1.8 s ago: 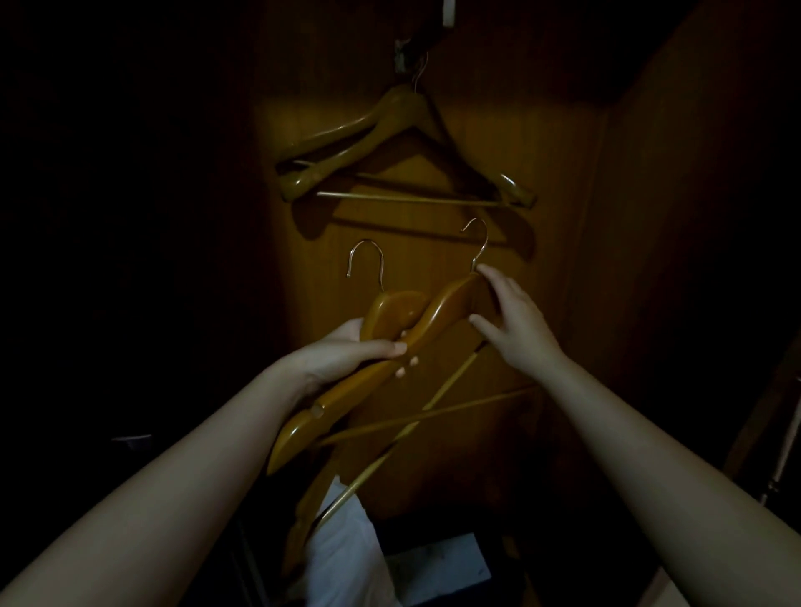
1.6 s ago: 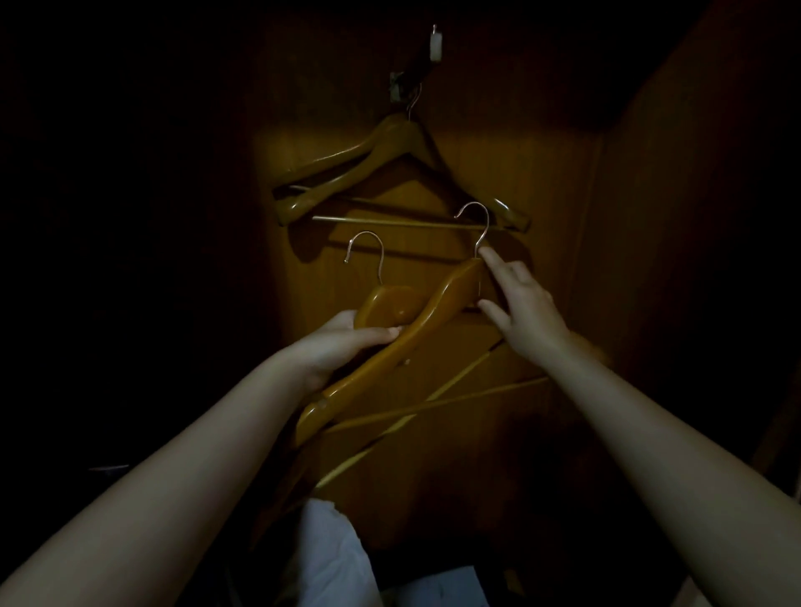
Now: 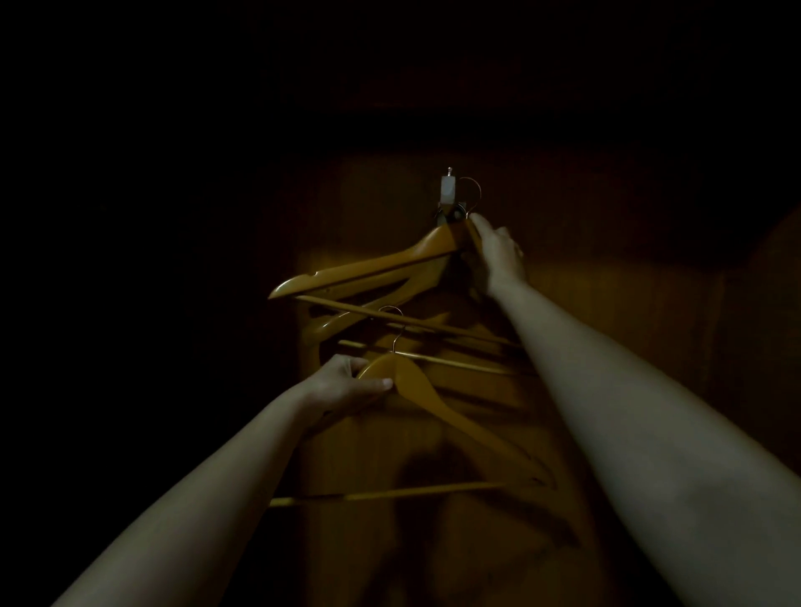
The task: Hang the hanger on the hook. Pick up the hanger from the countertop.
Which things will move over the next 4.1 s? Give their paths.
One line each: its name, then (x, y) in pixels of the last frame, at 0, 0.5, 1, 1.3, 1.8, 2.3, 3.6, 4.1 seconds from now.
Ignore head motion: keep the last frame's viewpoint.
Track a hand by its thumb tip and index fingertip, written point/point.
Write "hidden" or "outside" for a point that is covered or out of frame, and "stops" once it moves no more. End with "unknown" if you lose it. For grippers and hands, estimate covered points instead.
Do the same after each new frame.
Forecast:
wooden hanger with metal hook: (436, 265) (431, 278) (427, 293) (436, 290) (436, 290) hidden hidden hidden
wooden hanger with metal hook: (394, 411) (377, 445) (369, 448) (385, 430) (474, 379) (467, 280) (444, 292) (444, 292)
left hand: (392, 381)/(394, 378) (378, 417)/(380, 417) (370, 420)/(372, 421) (381, 402)/(387, 400) (453, 376)/(461, 324) (434, 280)/(442, 236) (431, 372)/(431, 333) outside

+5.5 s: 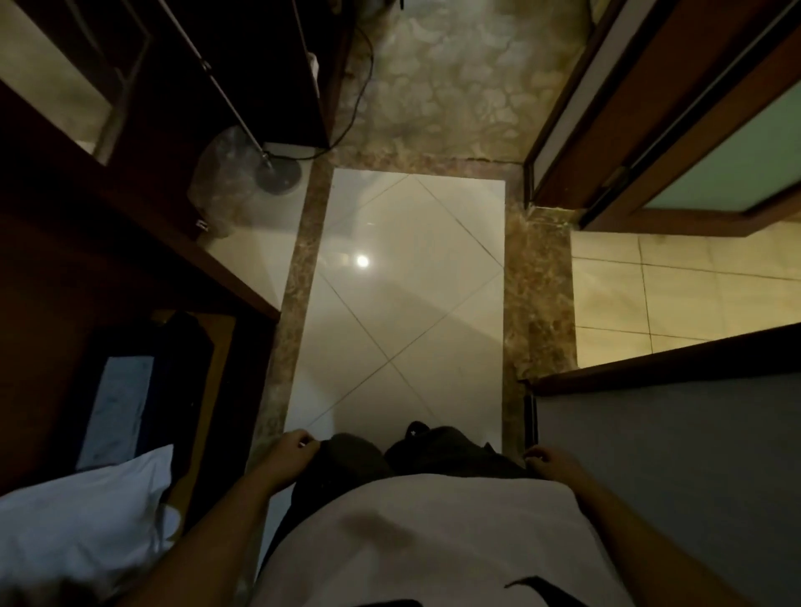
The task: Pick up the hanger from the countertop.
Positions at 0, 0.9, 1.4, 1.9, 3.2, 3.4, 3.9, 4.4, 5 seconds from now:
left hand: (314, 441)/(317, 450) (372, 223)/(367, 233) (419, 99)/(417, 108) (415, 83)/(418, 84) outside outside outside outside outside
right hand: (528, 462)/(524, 461) (512, 202)/(509, 210) (565, 145)/(561, 159) outside outside outside outside outside outside

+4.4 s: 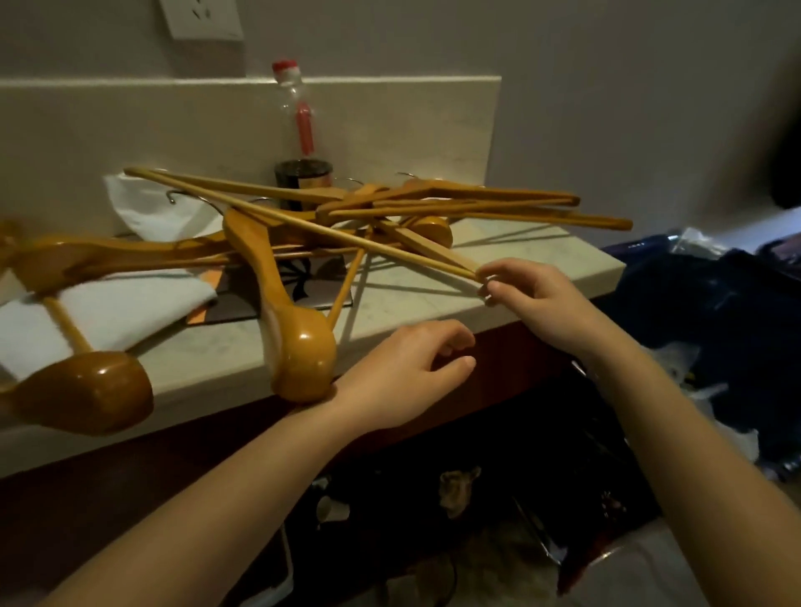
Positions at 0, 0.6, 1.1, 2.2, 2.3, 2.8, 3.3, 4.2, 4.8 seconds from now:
orange-brown wooden hanger: (448, 196) (448, 196) (451, 192) (467, 99) (470, 99) (466, 88) (433, 90) (443, 63) hidden
wooden hanger with metal hook: (513, 217) (513, 217) (513, 217) (513, 217) (513, 217) (495, 202) (500, 192) (581, 161) (357, 434)
left hand: (474, 354)/(483, 335) (516, 251)/(506, 231) (453, 188)/(429, 177) (457, 93)/(441, 92) (459, 95)/(445, 92) (460, 80)/(448, 83) (436, 70)/(426, 73) (449, 33)/(431, 49) unknown
right hand: (484, 282)/(467, 271) (490, 217)/(478, 210) (499, 188)/(492, 181) (534, 124)/(534, 101) (531, 141)/(533, 131) (501, 208)/(496, 195) (503, 191)/(508, 188) (551, 161)/(560, 183) (331, 334)/(341, 352)

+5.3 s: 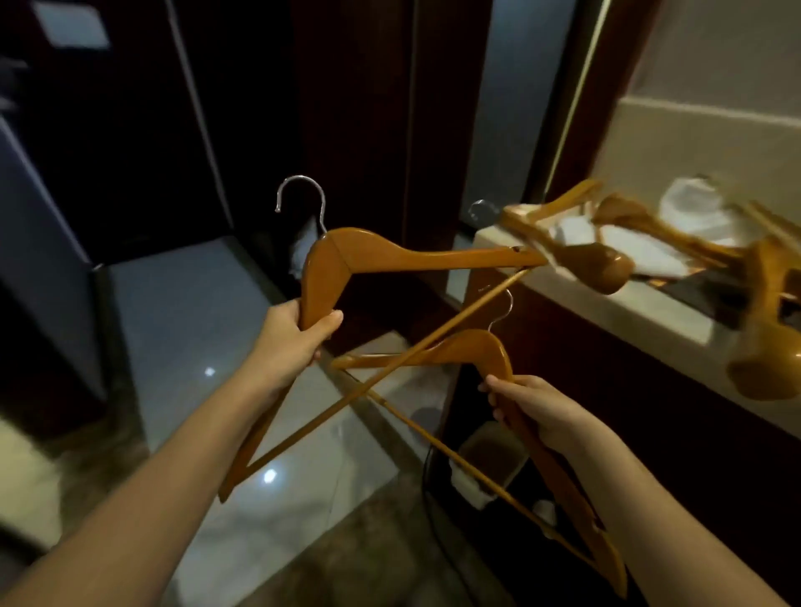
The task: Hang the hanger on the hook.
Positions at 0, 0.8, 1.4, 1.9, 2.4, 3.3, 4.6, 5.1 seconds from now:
orange-brown wooden hanger: (350, 307) outside (228, 517) (209, 435) (168, 396) (145, 315) (218, 192) (265, 161)
wooden hanger with metal hook: (482, 400) (392, 501) (407, 463) (328, 363) (287, 311) (242, 253) (271, 187) (301, 153)
left hand: (338, 311)/(333, 327) outside (224, 530)/(221, 530) (209, 447)/(203, 446) (166, 398)/(156, 406) (143, 313)/(135, 321) (219, 191)/(216, 193) (261, 158)/(264, 162)
right hand: (485, 381)/(480, 394) (397, 490)/(403, 500) (414, 466)/(419, 472) (329, 358)/(331, 365) (287, 309)/(289, 314) (241, 249)/(244, 254) (273, 188)/(274, 191) (300, 149)/(313, 150)

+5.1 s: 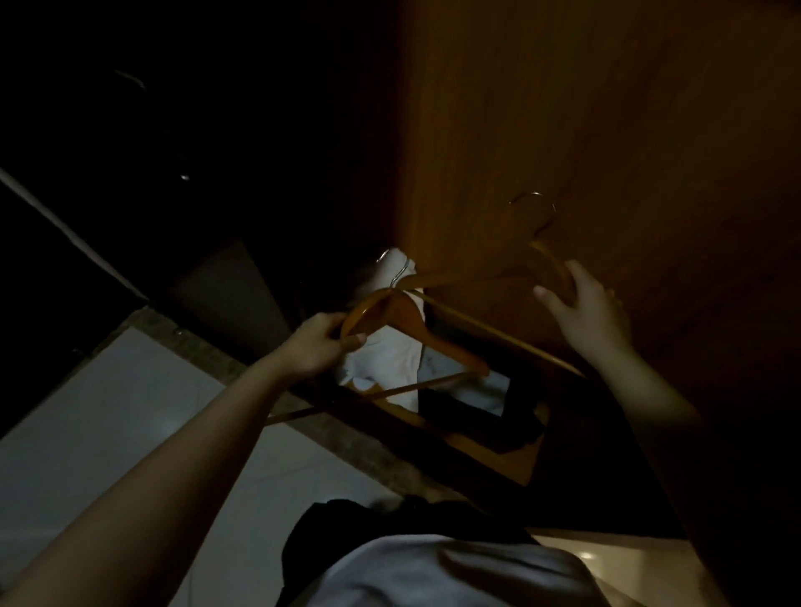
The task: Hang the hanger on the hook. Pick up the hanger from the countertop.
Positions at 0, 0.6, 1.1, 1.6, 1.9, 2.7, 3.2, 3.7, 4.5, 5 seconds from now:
orange-brown wooden hanger: (382, 338) (469, 171) outside outside outside outside outside outside outside outside
wooden hanger with metal hook: (532, 290) (673, 77) outside outside outside hidden hidden hidden hidden hidden
left hand: (366, 336)/(369, 333) (439, 99)/(446, 90) outside unknown
right hand: (536, 285)/(557, 260) (678, 61)/outside unknown

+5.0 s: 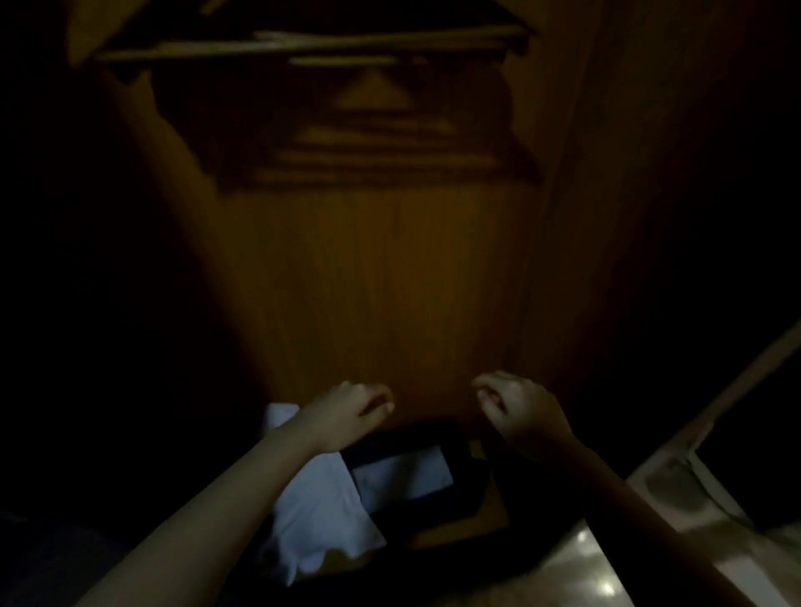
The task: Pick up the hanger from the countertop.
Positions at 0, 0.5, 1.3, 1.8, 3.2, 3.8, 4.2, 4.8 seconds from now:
left hand: (391, 403)/(393, 407) outside outside outside outside outside outside outside
right hand: (479, 389)/(469, 379) outside unknown

